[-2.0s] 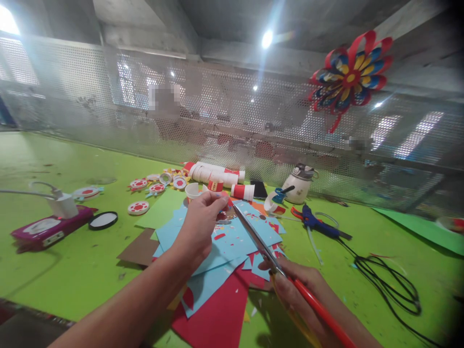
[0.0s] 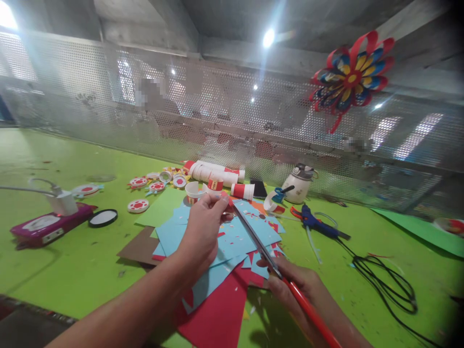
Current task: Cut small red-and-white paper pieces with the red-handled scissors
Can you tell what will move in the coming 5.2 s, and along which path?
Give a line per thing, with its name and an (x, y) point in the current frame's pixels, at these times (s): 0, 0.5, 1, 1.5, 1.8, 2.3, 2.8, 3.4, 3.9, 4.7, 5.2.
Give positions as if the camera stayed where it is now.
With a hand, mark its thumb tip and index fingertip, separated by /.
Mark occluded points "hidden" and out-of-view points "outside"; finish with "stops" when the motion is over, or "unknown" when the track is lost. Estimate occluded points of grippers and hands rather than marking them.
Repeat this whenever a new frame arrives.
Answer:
red-handled scissors: (276, 270) (276, 270) (277, 271) (277, 272) (277, 268) (279, 269) (281, 270) (281, 271) (279, 275) (275, 279) (281, 268)
right hand: (266, 277)/(257, 279) (264, 279)/(255, 277) (264, 279)/(256, 277) (264, 278)/(257, 275) (266, 275)/(258, 276) (275, 275)/(260, 277) stops

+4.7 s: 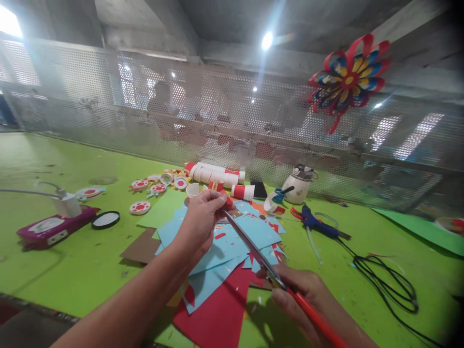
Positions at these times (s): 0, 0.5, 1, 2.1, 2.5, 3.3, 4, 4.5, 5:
red-handled scissors: (276, 278) (281, 267) (277, 267) (276, 269) (273, 271) (270, 266) (272, 267) stops
right hand: (270, 289)/(260, 289) (270, 268)/(261, 271) (268, 272)/(257, 272) (267, 274)/(258, 279) (261, 277)/(254, 272) (268, 270)/(257, 281) (269, 272)/(260, 287) unknown

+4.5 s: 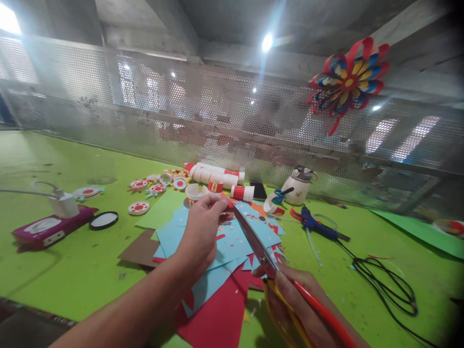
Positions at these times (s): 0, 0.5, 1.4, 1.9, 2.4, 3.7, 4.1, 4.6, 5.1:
red-handled scissors: (273, 271) (274, 271) (275, 272) (274, 272) (276, 271) (276, 271) (276, 272) (277, 269) (277, 261)
small red-and-white paper piece: (231, 204) (231, 204) (230, 203) (228, 201) (233, 204) (233, 205) (234, 205) (234, 205) (239, 209)
left hand: (231, 199)/(228, 203) (233, 198)/(229, 203) (232, 198)/(227, 202) (229, 196)/(224, 200) (233, 199)/(232, 203) (235, 200)/(230, 203) (235, 201)/(231, 205) (234, 201)/(230, 205) (240, 203)/(236, 209)

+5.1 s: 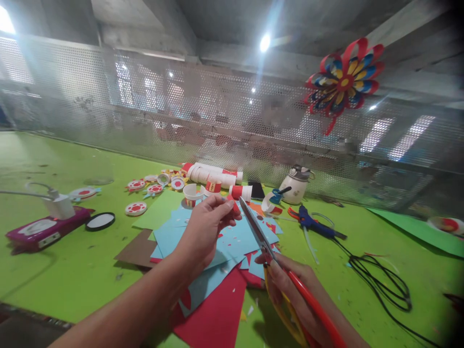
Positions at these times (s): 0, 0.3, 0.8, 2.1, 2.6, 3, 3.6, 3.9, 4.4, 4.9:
red-handled scissors: (273, 259) (276, 255) (288, 249) (294, 257) (290, 251) (290, 247) (282, 256) (282, 250) (272, 258) (286, 259)
small red-and-white paper piece: (235, 208) (239, 211) (255, 232) (273, 258) (270, 262) (269, 257) (257, 238) (255, 221) (254, 208) (275, 209)
left hand: (236, 202)/(232, 208) (240, 206)/(237, 212) (260, 233)/(256, 240) (276, 259)/(272, 266) (274, 255)/(267, 262) (273, 258)/(263, 261) (258, 232)/(255, 241) (255, 218)/(251, 222) (252, 208)/(250, 210) (272, 210)/(270, 213)
right hand: (267, 262)/(258, 274) (271, 258)/(267, 278) (277, 255)/(270, 251) (274, 270)/(271, 243) (274, 267)/(267, 245) (275, 263)/(267, 247) (282, 252)/(276, 284) (281, 248)/(270, 268) (269, 256)/(251, 251) (282, 259)/(262, 245)

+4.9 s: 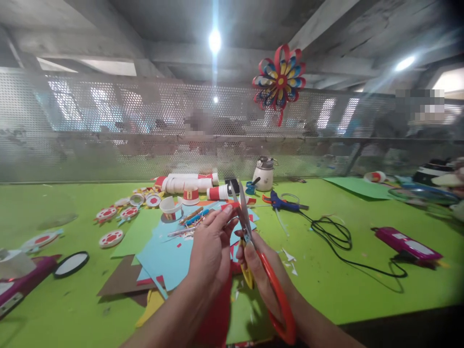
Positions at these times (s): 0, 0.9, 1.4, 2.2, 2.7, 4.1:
red-handled scissors: (250, 244) (249, 244) (248, 247) (260, 238) (254, 211) (245, 238)
small red-and-white paper piece: (235, 206) (233, 211) (231, 212) (233, 213) (234, 214) (219, 208)
left hand: (233, 207)/(232, 210) (232, 212)/(232, 214) (232, 212)/(232, 214) (229, 213)/(230, 214) (236, 209)/(229, 216) (218, 206)/(213, 207)
right hand: (244, 245)/(234, 237) (243, 247)/(234, 240) (242, 247)/(233, 242) (249, 236)/(243, 239) (244, 223)/(242, 219) (242, 238)/(231, 242)

